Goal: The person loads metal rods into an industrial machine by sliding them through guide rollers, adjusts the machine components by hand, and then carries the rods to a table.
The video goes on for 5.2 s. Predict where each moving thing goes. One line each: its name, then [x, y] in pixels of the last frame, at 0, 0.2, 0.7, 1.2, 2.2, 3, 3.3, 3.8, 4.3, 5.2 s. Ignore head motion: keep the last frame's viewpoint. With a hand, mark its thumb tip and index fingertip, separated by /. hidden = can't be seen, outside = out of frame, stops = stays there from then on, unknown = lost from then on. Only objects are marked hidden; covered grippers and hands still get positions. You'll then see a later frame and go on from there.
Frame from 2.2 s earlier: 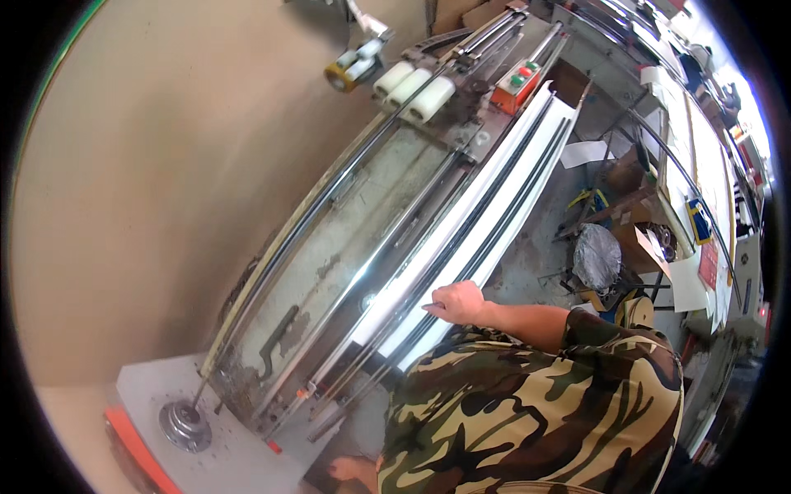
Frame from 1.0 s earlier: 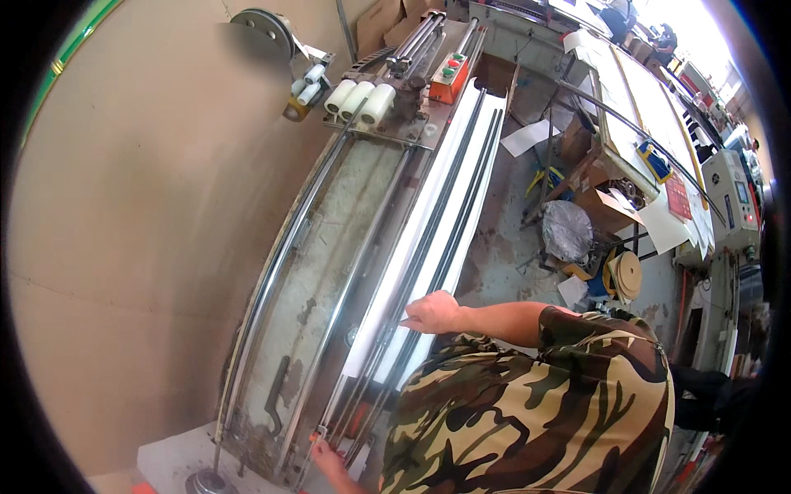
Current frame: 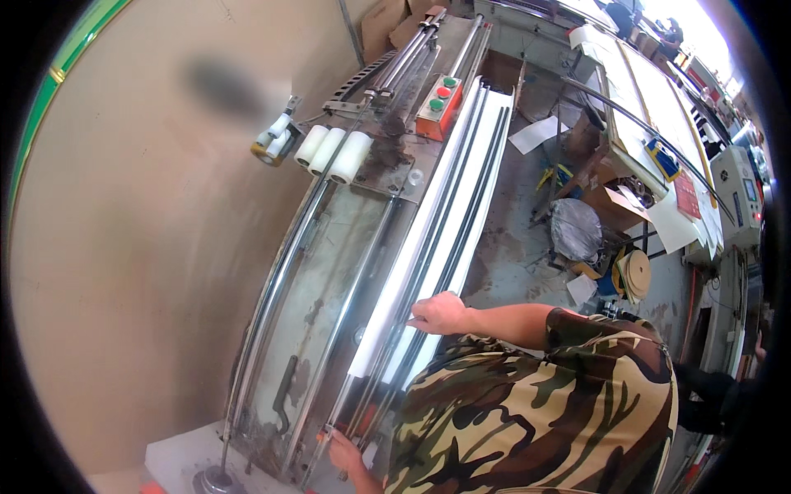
long dark metal rod: [307, 207] [307, 207] [307, 207] [307, 207] [307, 207] [307, 207] [307, 207] [307, 207] [307, 207] [317, 98]
small metal blade: [414, 320] [417, 316] [438, 284] [443, 242] [443, 139] [427, 84] [417, 73] [354, 87] [350, 76] [344, 56]
left hand: [334, 431]/[340, 439] [332, 437]/[337, 442] [340, 481]/[340, 484] [459, 411]/[450, 417] [431, 322]/[435, 327] [441, 292]/[443, 298] [442, 294]/[444, 300] [437, 294]/[436, 300] [321, 127]/[292, 132] [292, 80]/[226, 92]
right hand: [411, 324]/[425, 318] [414, 321]/[427, 316] [433, 287]/[447, 281] [442, 244]/[454, 239] [442, 142]/[452, 141] [436, 82]/[431, 83] [425, 72]/[416, 79] [367, 83]/[358, 88] [351, 109]/[344, 114] [358, 58]/[351, 60]

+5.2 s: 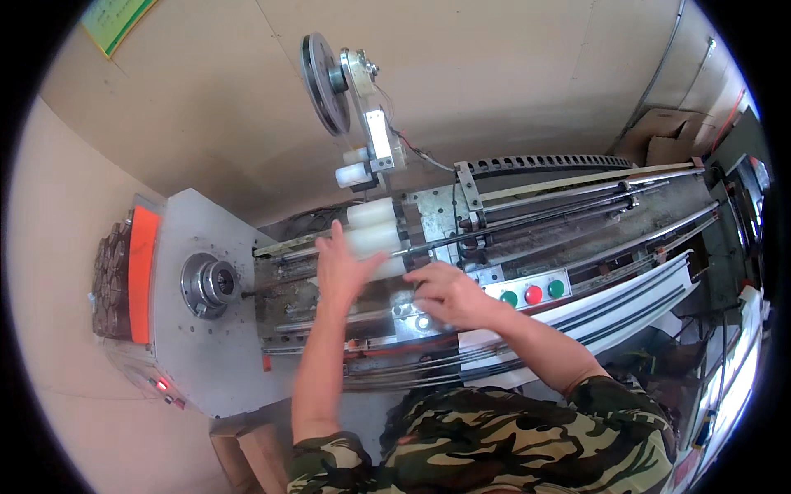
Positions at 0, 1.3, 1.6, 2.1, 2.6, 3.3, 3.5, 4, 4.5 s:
long dark metal rod: [451, 240] [460, 274] [451, 276] [460, 275] [471, 285] [472, 293] [473, 293] [469, 294] [479, 276]
small metal blade: [414, 290] [462, 306] hidden hidden hidden hidden hidden hidden hidden
left hand: [385, 256]/[334, 223] [405, 297]/[384, 303] [401, 298]/[381, 306] [406, 300]/[400, 293] [410, 328]/[410, 312] [403, 348]/[401, 341] [405, 350]/[400, 333] [397, 344]/[387, 338] [394, 332]/[382, 330]
right hand: [420, 305]/[417, 298] [463, 317]/[468, 304] [439, 328]/[437, 326] [419, 324]/[430, 320] [427, 342]/[437, 318] [430, 322]/[419, 336] [424, 327]/[419, 339] [421, 336]/[415, 342] [426, 338]/[413, 320]

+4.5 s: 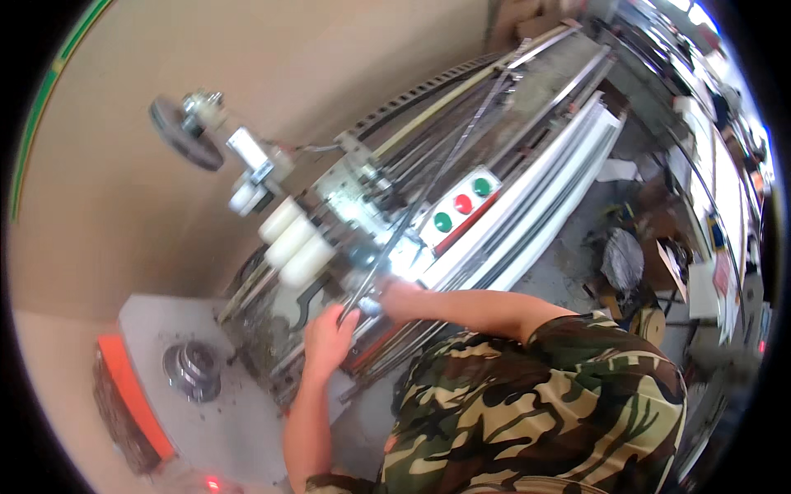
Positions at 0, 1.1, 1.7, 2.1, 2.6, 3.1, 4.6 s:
long dark metal rod: [405, 222] [507, 227] [484, 251] [484, 251] [484, 251] [484, 251] hidden
long dark metal rod: hidden hidden [510, 249] [502, 271] [507, 268] [473, 299] [361, 213]
left hand: [355, 313]/[345, 318] [396, 364]/[386, 352] [394, 356]/[388, 350] [401, 355]/[392, 353] [362, 392]/[348, 392] [326, 404]/[311, 402] [303, 262]/[303, 263]
right hand: [396, 307]/[375, 298] [522, 211]/[512, 226] [501, 233]/[516, 230] [497, 277]/[498, 269] [499, 278]/[499, 270] [470, 315]/[473, 299] [355, 215]/[363, 209]

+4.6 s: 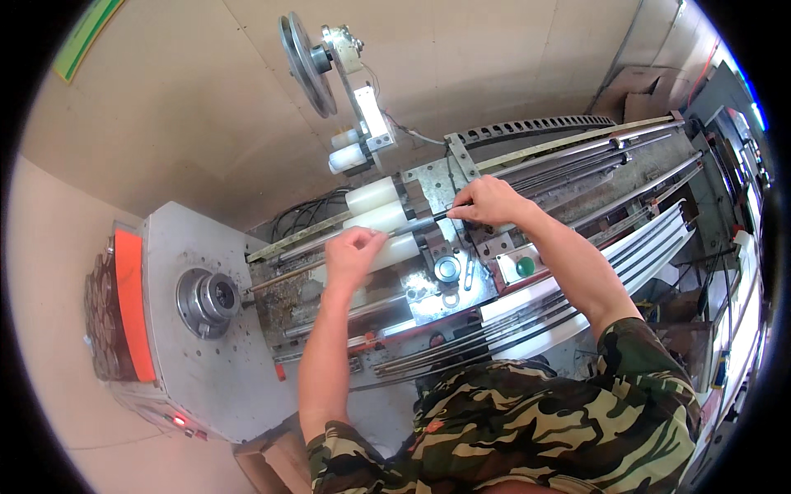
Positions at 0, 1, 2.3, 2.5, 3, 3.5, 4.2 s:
long dark metal rod: [451, 212] [461, 207] [452, 207] [453, 207] [453, 205] [469, 197] [450, 218]
left hand: [379, 236]/[376, 236] [377, 237]/[376, 232] [394, 237]/[389, 219] [402, 246]/[395, 221] [403, 250]/[399, 222] [401, 246]/[405, 219] [388, 251]/[391, 234]
right hand: [453, 214]/[459, 211] [452, 213]/[460, 206] [443, 221]/[448, 209] [447, 218]/[451, 204] [449, 224]/[448, 201] [457, 266]/[454, 245] [422, 299]/[427, 290]

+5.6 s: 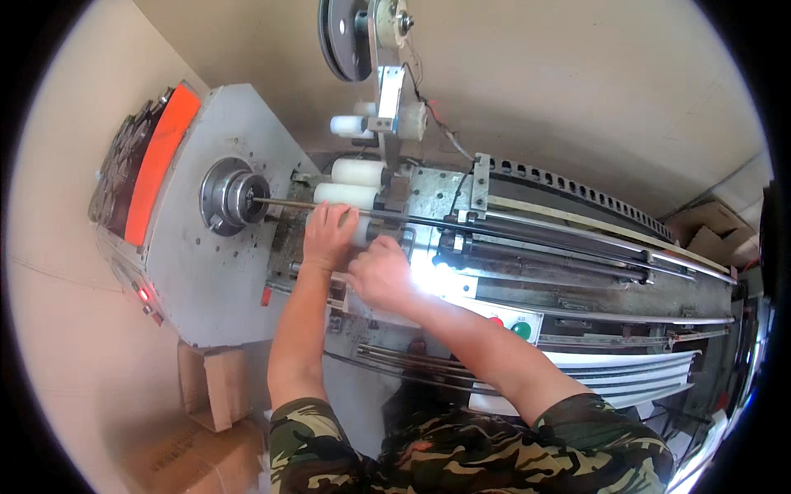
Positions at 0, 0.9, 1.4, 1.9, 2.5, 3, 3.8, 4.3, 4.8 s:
long dark metal rod: [451, 225] [489, 224] [465, 190] stops
small metal blade: hidden hidden hidden hidden hidden hidden [464, 277] [457, 282] [354, 312]
left hand: [348, 227]/[354, 208] [353, 225]/[362, 201] [339, 265]/[328, 234] [314, 316]/[293, 298] [285, 322]/[270, 315] [259, 300]/[249, 294] [249, 264]/[238, 251] [257, 212]/[250, 187] [258, 199]/[255, 197]
right hand: [349, 278]/[358, 271] [557, 261]/[588, 230] [575, 261]/[602, 230] [557, 263]/[585, 229] [510, 248]/[539, 217] [469, 238]/[501, 213] [451, 291]/[457, 288] [439, 291]/[451, 295] [345, 320]/[356, 319]

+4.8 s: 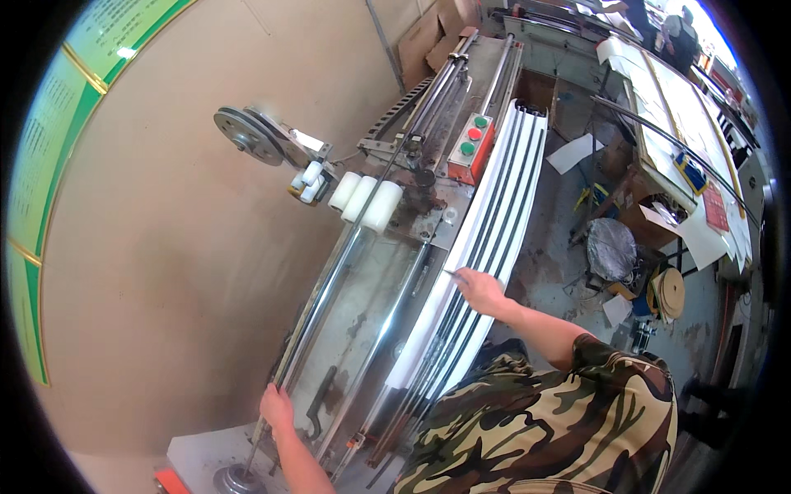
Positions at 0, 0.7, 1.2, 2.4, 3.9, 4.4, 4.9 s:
small metal blade: [451, 273] [426, 363] [414, 393] [420, 386] [471, 273] [479, 244] [493, 218]
left hand: [282, 387]/[277, 391] [275, 417]/[270, 418] [271, 439]/[266, 437] [259, 448]/[253, 443] [251, 391]/[246, 387] [260, 367]/[257, 365] [276, 342]/[265, 343]
right hand: [459, 282]/[458, 276] [424, 369]/[436, 363] [411, 396]/[423, 391] [415, 390]/[427, 385] [467, 276]/[478, 275] [477, 245]/[487, 246] [491, 219]/[500, 220]

